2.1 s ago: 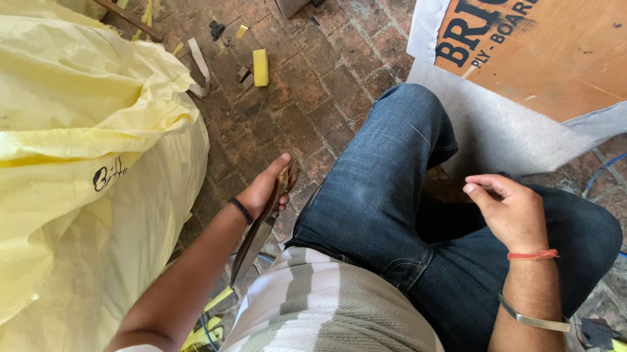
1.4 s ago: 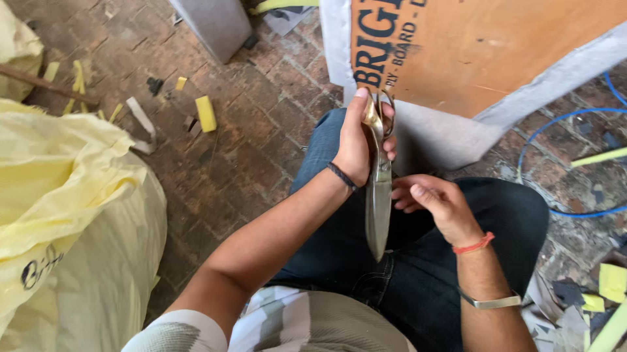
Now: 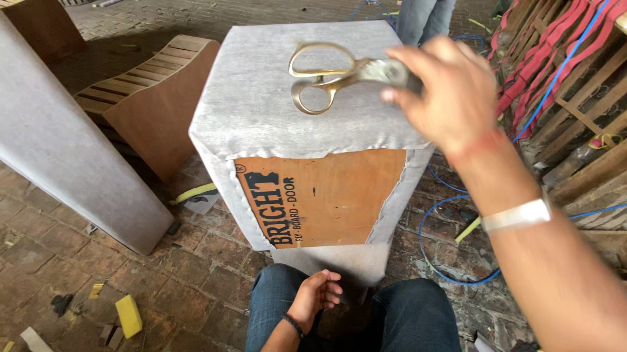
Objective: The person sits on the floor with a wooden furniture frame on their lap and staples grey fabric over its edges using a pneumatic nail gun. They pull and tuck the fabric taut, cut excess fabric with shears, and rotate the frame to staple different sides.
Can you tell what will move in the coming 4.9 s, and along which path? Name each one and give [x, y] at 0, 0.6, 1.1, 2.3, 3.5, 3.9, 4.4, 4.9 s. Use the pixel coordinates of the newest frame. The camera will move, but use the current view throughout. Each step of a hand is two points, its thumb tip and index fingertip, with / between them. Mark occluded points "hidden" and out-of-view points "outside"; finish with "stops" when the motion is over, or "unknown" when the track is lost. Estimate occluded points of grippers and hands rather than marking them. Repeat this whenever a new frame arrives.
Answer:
large brass-handled shears: [387, 73] [339, 78] [314, 87] stops
loose grey fabric piece: hidden hidden hidden outside [293, 317] [287, 271] [278, 275] [281, 279]
left hand: [323, 273]/[336, 278] [318, 275]/[323, 271] outside outside [301, 318]/[299, 333] [326, 281]/[322, 289] [305, 283]/[310, 276] [310, 331]/[308, 313]
right hand: [385, 107]/[396, 69] [349, 89]/[345, 63] [309, 120]/[319, 66] [301, 166]/[313, 114] [333, 128]/[348, 95] [325, 136]/[345, 88] [341, 125]/[356, 90] [329, 249]/[324, 243]

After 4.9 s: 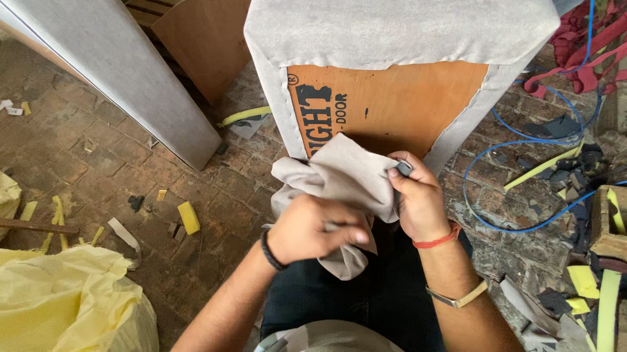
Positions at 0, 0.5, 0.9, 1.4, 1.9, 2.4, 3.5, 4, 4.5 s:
loose grey fabric piece: [335, 196] [413, 186] [339, 91] [349, 134] [357, 129] [350, 108] [370, 93] [363, 106] [358, 107]
left hand: [364, 243]/[362, 228] [328, 158]/[317, 135] [173, 15]/[166, 19] [228, 65]/[225, 71] [256, 55]/[238, 53] outside [335, 1]/outside outside outside
right hand: [385, 172]/[380, 166] [613, 101]/[605, 96] outside [538, 56]/[553, 56] [564, 49]/[565, 55] outside outside/[544, 6] outside/[548, 6] outside/[552, 8]

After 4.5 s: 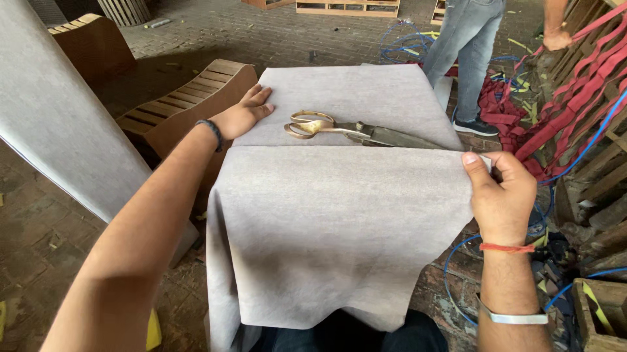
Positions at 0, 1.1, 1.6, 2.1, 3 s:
loose grey fabric piece: [328, 230] [134, 241] [223, 345] outside [355, 250]
left hand: [271, 106]/[268, 90] [105, 171]/[127, 180] outside/[210, 333] [209, 270]/[214, 262] [326, 312]/[318, 274]
right hand: [466, 156]/[473, 162] [285, 242]/[268, 241] [218, 273]/[214, 258] outside [387, 267]/[399, 232]

